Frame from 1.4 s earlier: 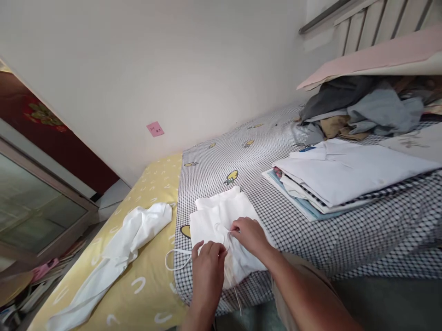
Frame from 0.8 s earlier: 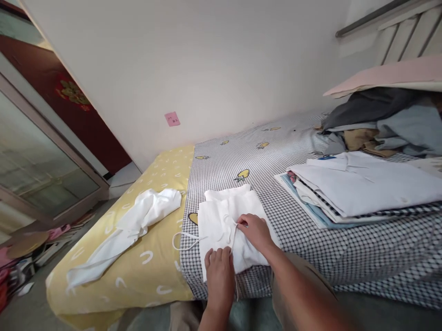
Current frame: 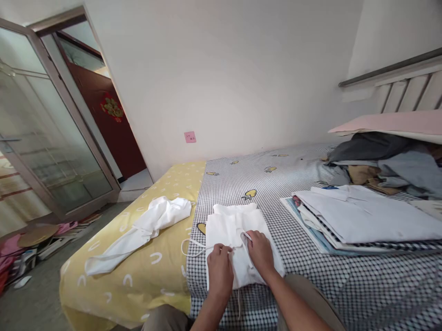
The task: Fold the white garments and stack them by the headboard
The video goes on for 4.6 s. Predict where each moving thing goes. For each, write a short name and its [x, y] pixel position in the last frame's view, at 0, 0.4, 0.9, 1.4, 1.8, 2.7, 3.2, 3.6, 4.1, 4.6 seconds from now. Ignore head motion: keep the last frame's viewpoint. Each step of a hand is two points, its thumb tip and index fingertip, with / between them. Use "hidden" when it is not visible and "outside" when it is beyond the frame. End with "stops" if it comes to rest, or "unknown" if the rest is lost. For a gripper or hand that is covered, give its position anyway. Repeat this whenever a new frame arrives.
left hand: [223, 257]/[232, 251] [211, 251]/[215, 247] [211, 247]/[212, 248] [210, 245]/[211, 248] [212, 237]/[213, 244] [204, 223]/[204, 226] [211, 224]/[214, 221] [225, 244]/[237, 231] [240, 225]/[231, 229] [242, 224]/[241, 231]
right hand: [252, 240]/[246, 237] [251, 240]/[248, 240] [251, 241]/[247, 241] [246, 240]/[245, 234] [247, 234]/[243, 237] [257, 237]/[256, 233] [256, 234]/[253, 232] [255, 231]/[256, 229] [257, 236]/[255, 232] [244, 241]/[239, 232]

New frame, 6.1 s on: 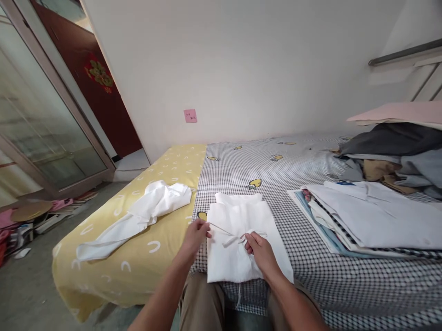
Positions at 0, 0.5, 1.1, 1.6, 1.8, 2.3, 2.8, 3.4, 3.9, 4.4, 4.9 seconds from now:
left hand: [206, 225]/[205, 229] [174, 250]/[172, 240] [201, 252]/[201, 258] [213, 237]/[211, 232] [228, 218]/[224, 217] [239, 209]/[235, 207] [235, 212]/[230, 211] [229, 213]/[224, 211] [256, 223]/[252, 221] [266, 232]/[262, 233] [222, 238]/[220, 240]
right hand: [245, 233]/[244, 244] [244, 234]/[243, 243] [244, 235]/[246, 245] [244, 234]/[245, 245] [244, 234]/[245, 245] [243, 231]/[244, 244] [249, 223]/[240, 226] [243, 224]/[241, 235] [236, 232]/[231, 237] [238, 232]/[239, 239] [243, 226]/[241, 240]

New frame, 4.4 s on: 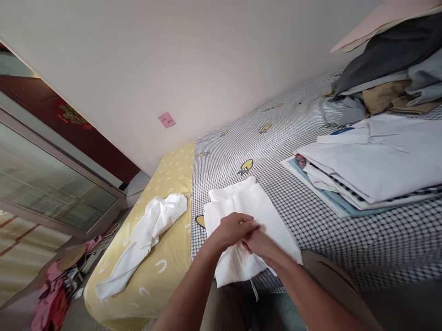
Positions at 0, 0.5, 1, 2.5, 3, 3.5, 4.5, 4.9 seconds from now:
left hand: [257, 223]/[255, 225] [219, 241]/[221, 242] [228, 238]/[234, 244] [235, 234]/[237, 237] [237, 235]/[240, 239] [234, 242]/[230, 228] [219, 233]/[219, 233] [209, 248]/[206, 240]
right hand: [233, 229]/[236, 237] [235, 222]/[239, 237] [235, 223]/[243, 238] [234, 236]/[239, 237] [239, 233]/[239, 231] [238, 232]/[239, 232] [240, 222]/[235, 225] [248, 227]/[238, 218]

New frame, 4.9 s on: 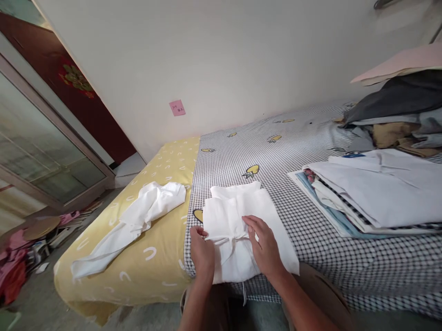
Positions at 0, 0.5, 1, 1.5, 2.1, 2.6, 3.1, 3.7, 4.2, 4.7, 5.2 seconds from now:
folded white garment with ties: [244, 229] [244, 230] [243, 229] [241, 232] [239, 236] stops
left hand: [204, 243]/[203, 233] [196, 243]/[195, 231] [193, 236]/[194, 229] [198, 233]/[199, 228] [204, 236]/[202, 217] [207, 260]/[223, 243] [205, 265]/[212, 242] [230, 219]/[228, 207] stops
right hand: [251, 228]/[242, 218] [265, 234]/[248, 221] [266, 235]/[252, 226] [265, 239]/[250, 231] [303, 239]/[298, 231] [288, 245]/[287, 226] [277, 234]/[265, 221] [247, 221]/[245, 209] stops

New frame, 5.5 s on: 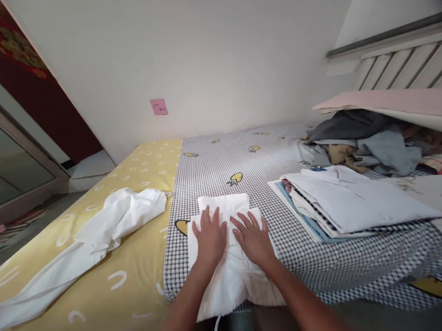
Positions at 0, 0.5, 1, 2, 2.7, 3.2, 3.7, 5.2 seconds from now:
folded white garment with ties: [231, 252] [233, 244] [229, 239] [234, 255] stops
left hand: [221, 222]/[217, 209] [233, 231]/[230, 216] [235, 230]/[230, 216] [229, 229]/[229, 223] [219, 230]/[226, 221] [213, 230]/[208, 215] [214, 230]/[216, 221] [209, 229]/[207, 220]
right hand: [235, 229]/[231, 218] [243, 212]/[235, 208] [226, 200]/[225, 201] [244, 230]/[230, 226] stops

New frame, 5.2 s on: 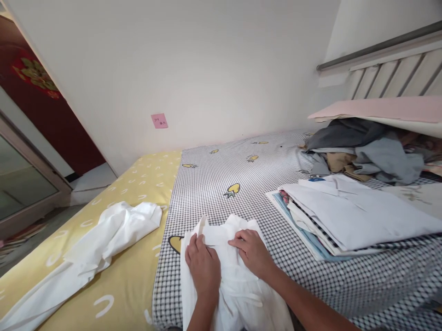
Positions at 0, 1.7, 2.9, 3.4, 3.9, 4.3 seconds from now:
folded white garment with ties: [231, 274] [225, 277] [224, 269] [230, 274] [228, 268] [231, 266]
right hand: [241, 246]/[228, 245] [241, 246]/[227, 245] [243, 246]/[229, 243] [243, 245]/[229, 242] [242, 215]/[246, 205] [236, 216]/[238, 216]

